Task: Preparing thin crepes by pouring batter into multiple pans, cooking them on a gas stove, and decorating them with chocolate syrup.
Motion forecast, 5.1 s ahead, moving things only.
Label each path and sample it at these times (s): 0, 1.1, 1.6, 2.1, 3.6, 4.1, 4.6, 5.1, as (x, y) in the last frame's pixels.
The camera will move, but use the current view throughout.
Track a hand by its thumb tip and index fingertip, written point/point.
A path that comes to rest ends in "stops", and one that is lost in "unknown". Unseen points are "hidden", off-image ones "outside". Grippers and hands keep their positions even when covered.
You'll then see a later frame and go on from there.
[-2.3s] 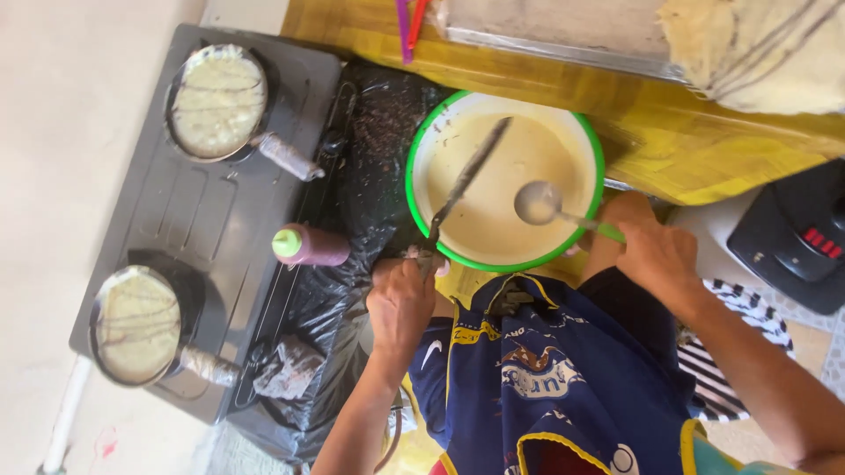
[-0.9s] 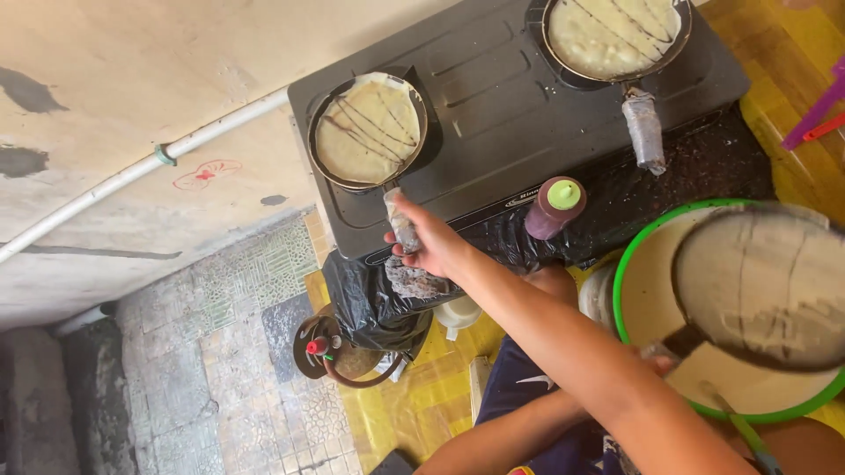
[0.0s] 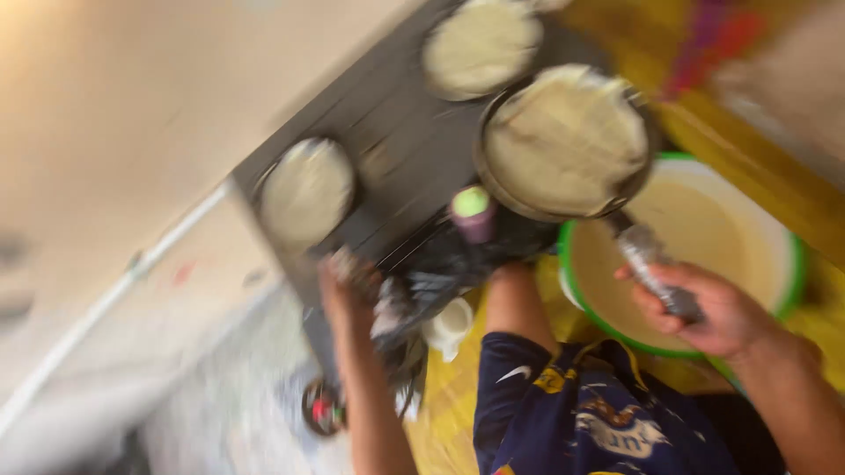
small black frying pan with wrapped handle: (565, 145) outside (662, 109) (386, 267) (394, 211) (492, 171) (602, 127) outside
chocolate syrup squeeze bottle with green cap: (473, 214) (473, 214) (474, 216) (474, 217) (553, 211) (488, 213) stops
red silicone spatula: (729, 42) (729, 42) (729, 42) (729, 42) (729, 42) (729, 42) (765, 31) outside
left hand: (325, 260)/(347, 259) (507, 293)/(516, 311) (639, 317)/(624, 290) (436, 397)/(431, 402) (432, 356)/(434, 355) unknown
right hand: (659, 271)/(621, 280) outside (671, 281)/(603, 306) (465, 235)/(484, 198) (534, 246)/(550, 197) (656, 130)/(651, 117) (725, 72)/(768, 37) outside

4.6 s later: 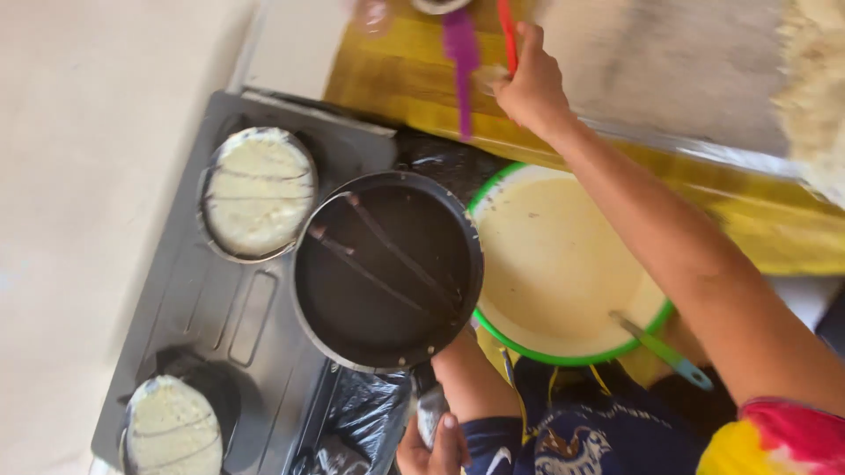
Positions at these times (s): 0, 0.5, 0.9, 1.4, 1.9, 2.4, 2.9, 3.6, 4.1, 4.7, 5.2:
small black frying pan with wrapped handle: (387, 270) (805, 354) outside (547, 265) (476, 316) (505, 308) (532, 276) (521, 272) (535, 239) (627, 307) (635, 274)
ladle with green handle: (656, 347) (656, 347) (656, 347) (656, 347) (656, 347) (650, 312) (712, 312) (666, 304) (679, 368) (673, 312) (736, 305)
red silicone spatula: (508, 33) (836, 436) outside (711, 273) (482, 82) (487, 94) stops
left hand: (449, 416)/(456, 451) (695, 422)/(662, 440) (750, 456)/(712, 466) (540, 429)/(536, 441) (491, 448)/(498, 470) (502, 414)/(502, 434) (500, 362)/(473, 371) (490, 355)/(497, 372) (546, 361)/(546, 373) (579, 376)/(559, 407) (605, 402)/(594, 409)
right hand: (501, 79)/(517, 31) outside outside (715, 317)/(700, 270) (468, 131)/(490, 93) (661, 303)/(652, 305) (799, 342)/(765, 294) (759, 322)/(722, 303) (794, 397)/(752, 379) (756, 368)/(735, 316) (834, 357)/(788, 319)

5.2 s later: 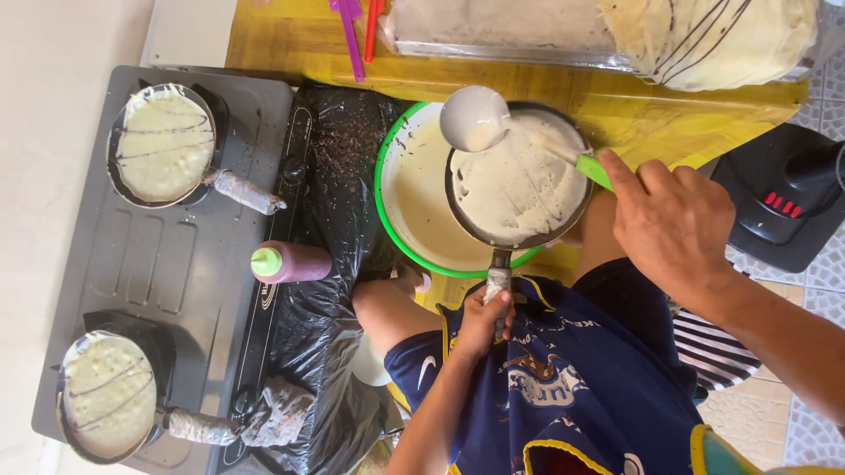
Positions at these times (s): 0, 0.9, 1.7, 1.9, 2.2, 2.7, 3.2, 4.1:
small black frying pan with wrapped handle: (518, 175) (450, 183) (435, 189) (426, 199) (415, 204) (169, 145) (163, 151) (163, 155)
small black frying pan with wrapped handle: (162, 145) (162, 145) (162, 145) (162, 145) (170, 148) (252, 31) (535, 48) outside
ladle with green handle: (554, 148) (547, 223) (551, 239) (563, 249) stops
thin crepe with chocolate stripes: (164, 145) (164, 145) (164, 145) (164, 145) (172, 147) (257, 30) (535, 56) outside
left hand: (509, 293)/(505, 305) (417, 284)/(396, 294) (435, 279)/(418, 292) (446, 276)/(442, 294) (453, 276)/(458, 300) (255, 181)/(281, 191) (221, 188)/(247, 180) (442, 264)/(474, 270)
right hand: (641, 182)/(601, 157) (576, 241)/(557, 226) (552, 245)/(561, 234) (465, 208)/(449, 186) (231, 161)/(254, 196) (390, 95)/(376, 117) (613, 161)/(579, 154) outside

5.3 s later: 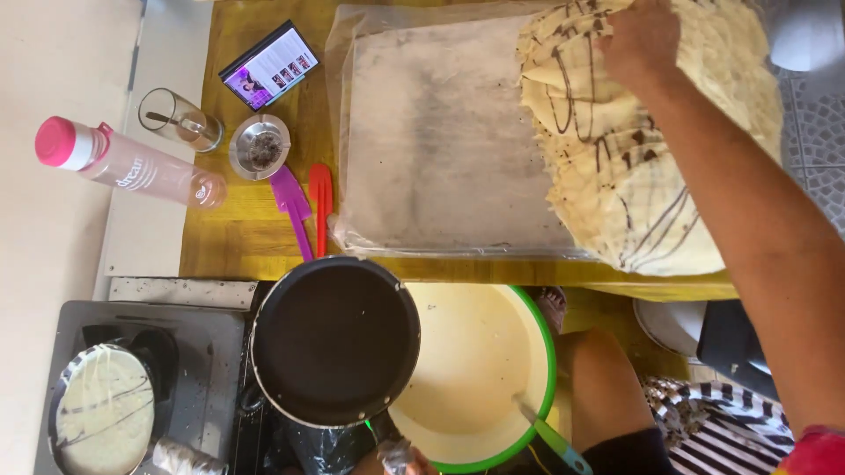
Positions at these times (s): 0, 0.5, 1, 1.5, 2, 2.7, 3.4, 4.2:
small black frying pan with wrapped handle: hidden hidden (334, 371) (353, 374) (353, 375) outside outside outside
thin crepe with chocolate stripes: (594, 73) (594, 77) (604, 90) (602, 90) (607, 89) hidden hidden hidden
right hand: (592, 42)/(611, 26) (603, 22)/outside (658, 130)/(623, 112) (641, 146)/(616, 130) (693, 109)/(715, 75) outside/(335, 431) outside outside/(332, 411)

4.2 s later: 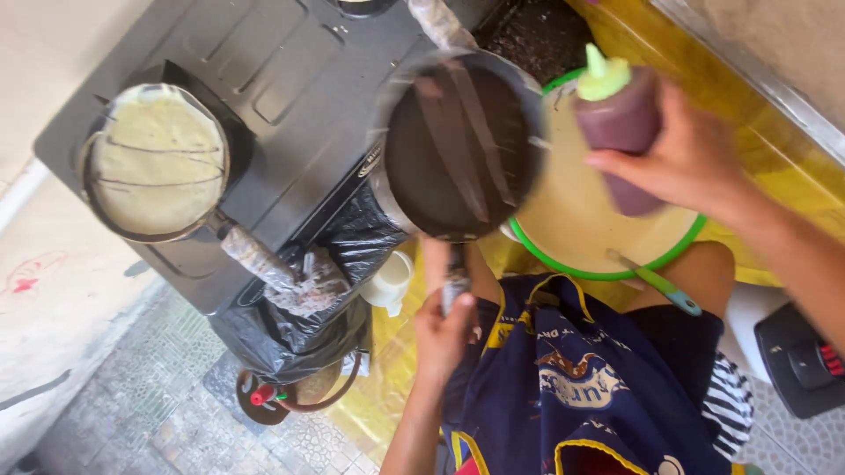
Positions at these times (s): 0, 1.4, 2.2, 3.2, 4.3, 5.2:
small black frying pan with wrapped handle: (459, 145) (589, 168) (579, 159) (680, 211) (625, 191) (602, 190)
ladle with green handle: (654, 281) (726, 242) (722, 173) (692, 229) (622, 261) (661, 276)
chocolate syrup squeeze bottle with green cap: (623, 136) (413, 152) stops
left hand: (468, 294)/(466, 306) (505, 245)/(480, 241) (508, 242)/(508, 263) (585, 270)/(561, 293) (495, 247)/(492, 265) (526, 263)/(525, 270)
right hand: (592, 161)/(642, 78) (782, 276)/(758, 263) (765, 238)/(772, 207) (736, 280)/(750, 246) (634, 276)/(640, 284) (382, 272)/(369, 238)

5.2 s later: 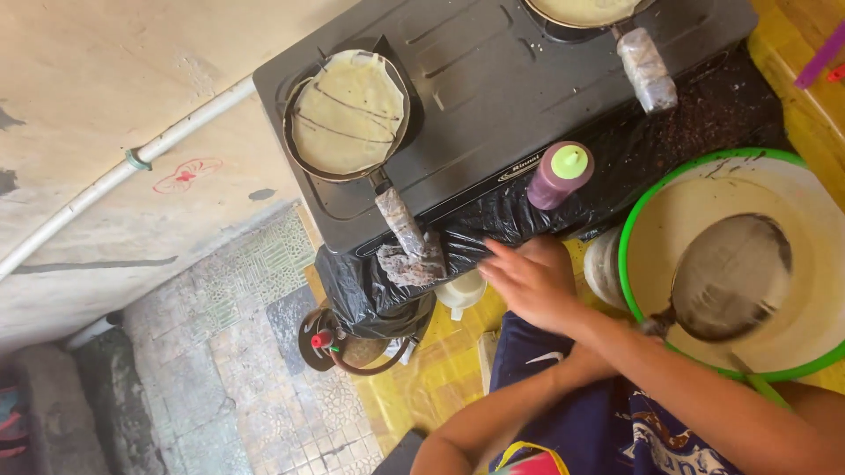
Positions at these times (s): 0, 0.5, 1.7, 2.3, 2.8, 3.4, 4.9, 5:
small black frying pan with wrapped handle: (346, 115) (317, 38) (577, 77) (492, 95) (515, 82) stops
small black frying pan with wrapped handle: (730, 278) (563, 79) (340, 123) stops
chocolate syrup squeeze bottle with green cap: (560, 175) hidden (559, 180) (490, 227) hidden hidden (545, 228) (545, 228)
left hand: (612, 321)/(608, 327) (506, 240)/(510, 246) (581, 202)/(511, 173) (512, 231)/(462, 213) (647, 313)/(629, 275) outside (743, 333)/(766, 305) (631, 320)/(635, 296)
right hand: (488, 277)/(485, 243) (414, 171)/(392, 181) (680, 203)/(685, 231) (548, 175)/(530, 178) outside outside outside (786, 280)/(774, 261)

